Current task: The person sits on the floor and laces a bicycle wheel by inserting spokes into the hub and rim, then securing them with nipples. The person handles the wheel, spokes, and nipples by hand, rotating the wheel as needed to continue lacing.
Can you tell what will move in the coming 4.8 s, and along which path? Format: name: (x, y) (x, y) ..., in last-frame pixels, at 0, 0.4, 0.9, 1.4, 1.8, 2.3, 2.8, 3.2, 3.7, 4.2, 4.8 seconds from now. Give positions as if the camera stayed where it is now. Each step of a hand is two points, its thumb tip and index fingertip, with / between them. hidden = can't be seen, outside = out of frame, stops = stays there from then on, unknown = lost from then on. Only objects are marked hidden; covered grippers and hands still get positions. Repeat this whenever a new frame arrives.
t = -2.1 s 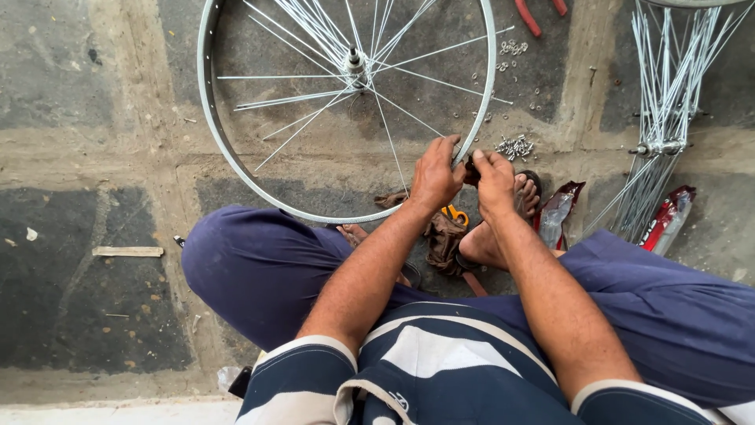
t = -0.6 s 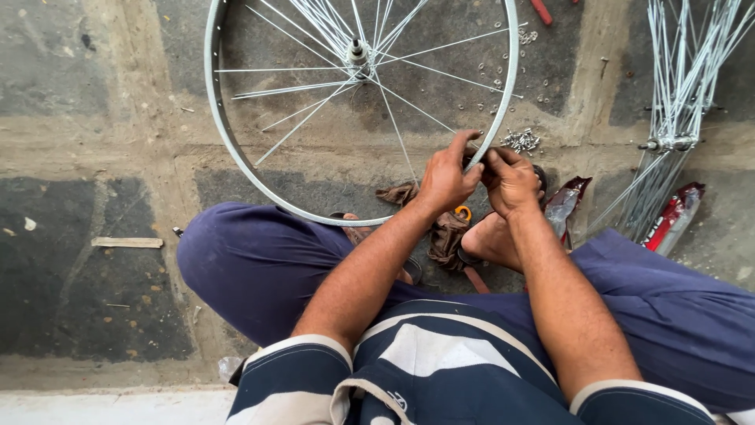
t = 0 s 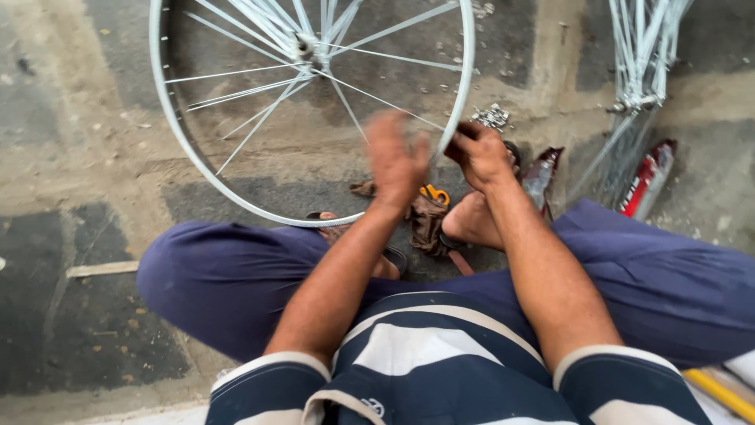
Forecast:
silver bicycle wheel with loose spokes: (309, 57) (313, 70) (333, 69) (313, 69) (314, 63) (317, 62) (317, 62) (314, 67) (313, 63) (316, 57) (312, 57)
left hand: (420, 138)/(405, 118) (420, 153)/(416, 146) (434, 147)/(425, 140) (430, 133)/(421, 129) (434, 129)/(426, 128) (432, 128)/(428, 130) (436, 124)/(438, 124) (431, 124)/(429, 126) stops
right hand: (452, 132)/(448, 124) (464, 124)/(461, 118) (490, 111)/(491, 104) (456, 166)/(457, 154) (453, 149)/(466, 133) (454, 149)/(465, 137) (460, 146)/(462, 140) (460, 131)/(452, 146) stops

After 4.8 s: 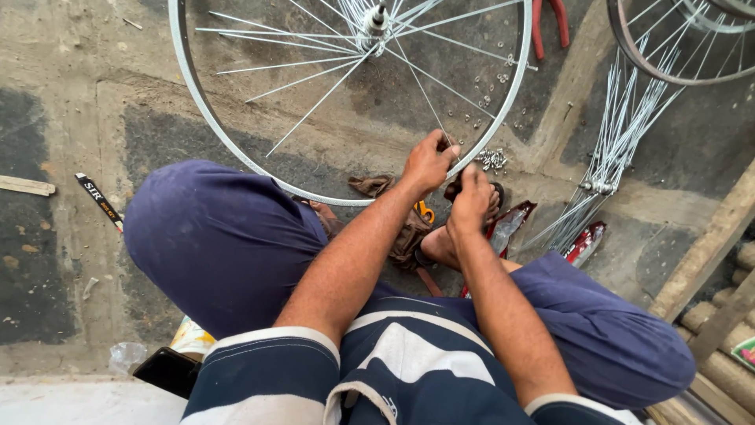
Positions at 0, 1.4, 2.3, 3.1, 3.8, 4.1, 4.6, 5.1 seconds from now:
silver bicycle wheel with loose spokes: (370, 32) (369, 33) (350, 40) (352, 49) stops
left hand: (458, 148)/(452, 148) (353, 101)/(349, 94) (307, 40)/(308, 40) (331, 142)/(315, 143) (425, 157)/(418, 160) (429, 158)/(425, 161) stops
right hand: (479, 164)/(464, 172) (459, 142)/(455, 148) (442, 145)/(449, 144) (438, 138)/(443, 138) (479, 122)/(468, 119) (480, 120)/(483, 116) (473, 118)/(476, 110) (477, 134)/(480, 130)

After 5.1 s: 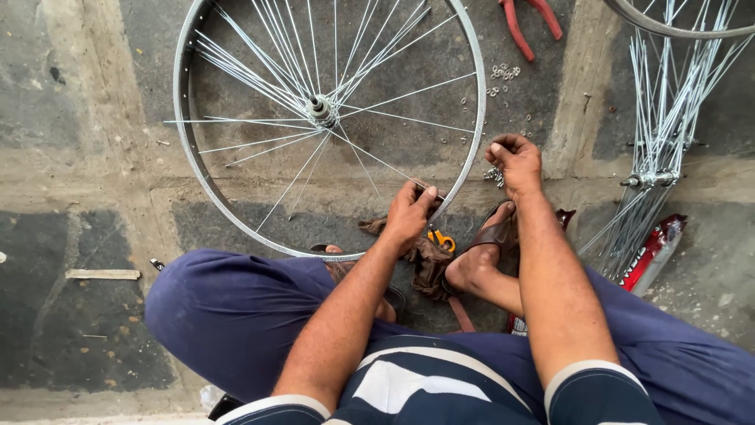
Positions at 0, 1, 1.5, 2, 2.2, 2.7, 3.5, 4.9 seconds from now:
silver bicycle wheel with loose spokes: (322, 112) (323, 102) (337, 86) (340, 88) (341, 90) (341, 88) (329, 107) (327, 108)
small silver spoke nipple: hidden hidden (494, 169) (479, 184) (475, 181) (475, 177) hidden hidden
left hand: (433, 189)/(433, 193) (438, 179)/(435, 183) (450, 161)/(446, 164) (452, 158)/(453, 162) (453, 159)/(454, 166) (455, 162)/(458, 169) (453, 172)/(451, 173) (449, 174)/(447, 179)
right hand: (493, 145)/(495, 139) (495, 139)/(492, 140) (503, 163)/(502, 159) (487, 188)/(487, 178) (478, 183)/(486, 171) (477, 179)/(486, 168) (475, 184)/(470, 185) (462, 188)/(470, 180)

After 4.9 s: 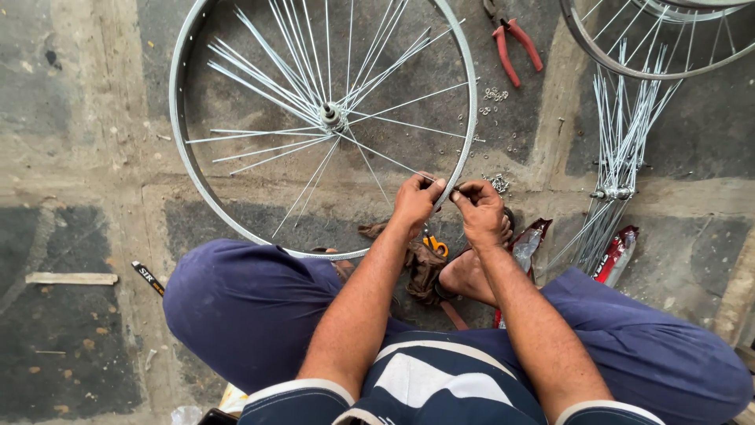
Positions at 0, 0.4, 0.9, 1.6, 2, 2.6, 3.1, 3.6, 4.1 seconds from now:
right hand: (454, 194)/(461, 187) (465, 184)/(455, 191) (460, 180)/(453, 197) (465, 182)/(455, 190) (462, 189)/(454, 187) (459, 195)/(460, 182) (511, 154)/(515, 150) (510, 159)/(512, 155) (512, 181)/(512, 175)

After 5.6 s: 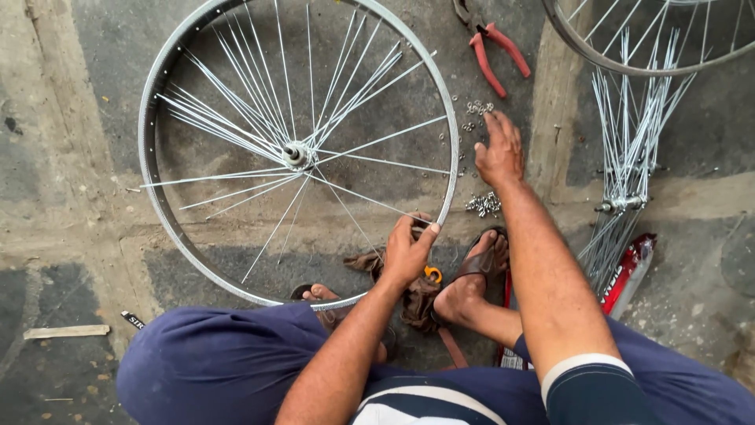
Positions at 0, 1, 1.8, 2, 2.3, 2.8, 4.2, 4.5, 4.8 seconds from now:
silver bicycle wheel with loose spokes: (298, 156) (298, 159) (297, 159) (294, 160) (299, 158) (302, 151) (309, 144) (320, 137) (329, 125)
left hand: (434, 228)/(427, 220) (436, 227)/(430, 222) (436, 225)/(428, 220) (435, 226)/(428, 220) (438, 227)/(430, 221) (439, 217)/(428, 227) (433, 212)/(435, 203) (434, 209)/(436, 200) (427, 201)/(429, 192)
right hand: (481, 145)/(487, 116) (487, 158)/(487, 149) (479, 165)/(479, 160) (487, 177)/(487, 173) (482, 195)/(482, 188) (479, 192)/(481, 188) (442, 220)/(438, 209) (446, 220)/(444, 208) (443, 215)/(446, 208)

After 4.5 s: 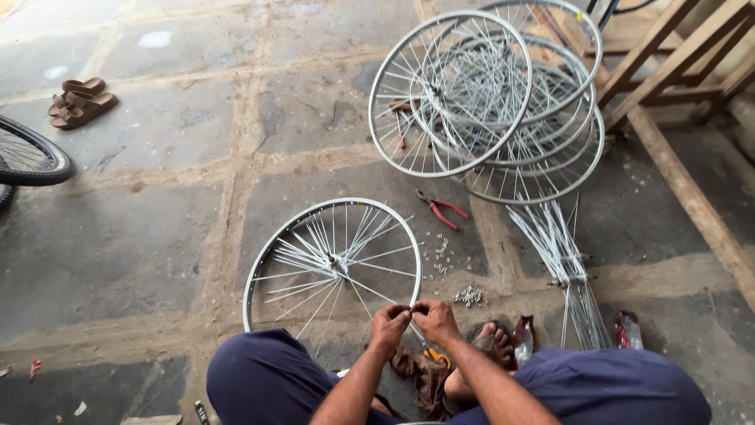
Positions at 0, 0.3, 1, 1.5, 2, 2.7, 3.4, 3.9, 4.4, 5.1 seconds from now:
silver bicycle wheel with loose spokes: (336, 267) (344, 267) (335, 269) (343, 272) (345, 282) (355, 276) stops
left hand: (409, 311)/(412, 307) (409, 314)/(411, 310) (402, 318)/(400, 316) (401, 337)/(397, 339) (420, 322)/(415, 321) (429, 306)/(423, 308) (431, 300)/(433, 303) (429, 296)/(430, 298) stops
right hand: (414, 311)/(414, 306) (413, 310)/(416, 308) (428, 306)/(429, 301) (434, 306)/(436, 300) (438, 331)/(442, 321) (445, 319)/(448, 310) (449, 309)/(449, 305) (448, 298)/(445, 306) stops

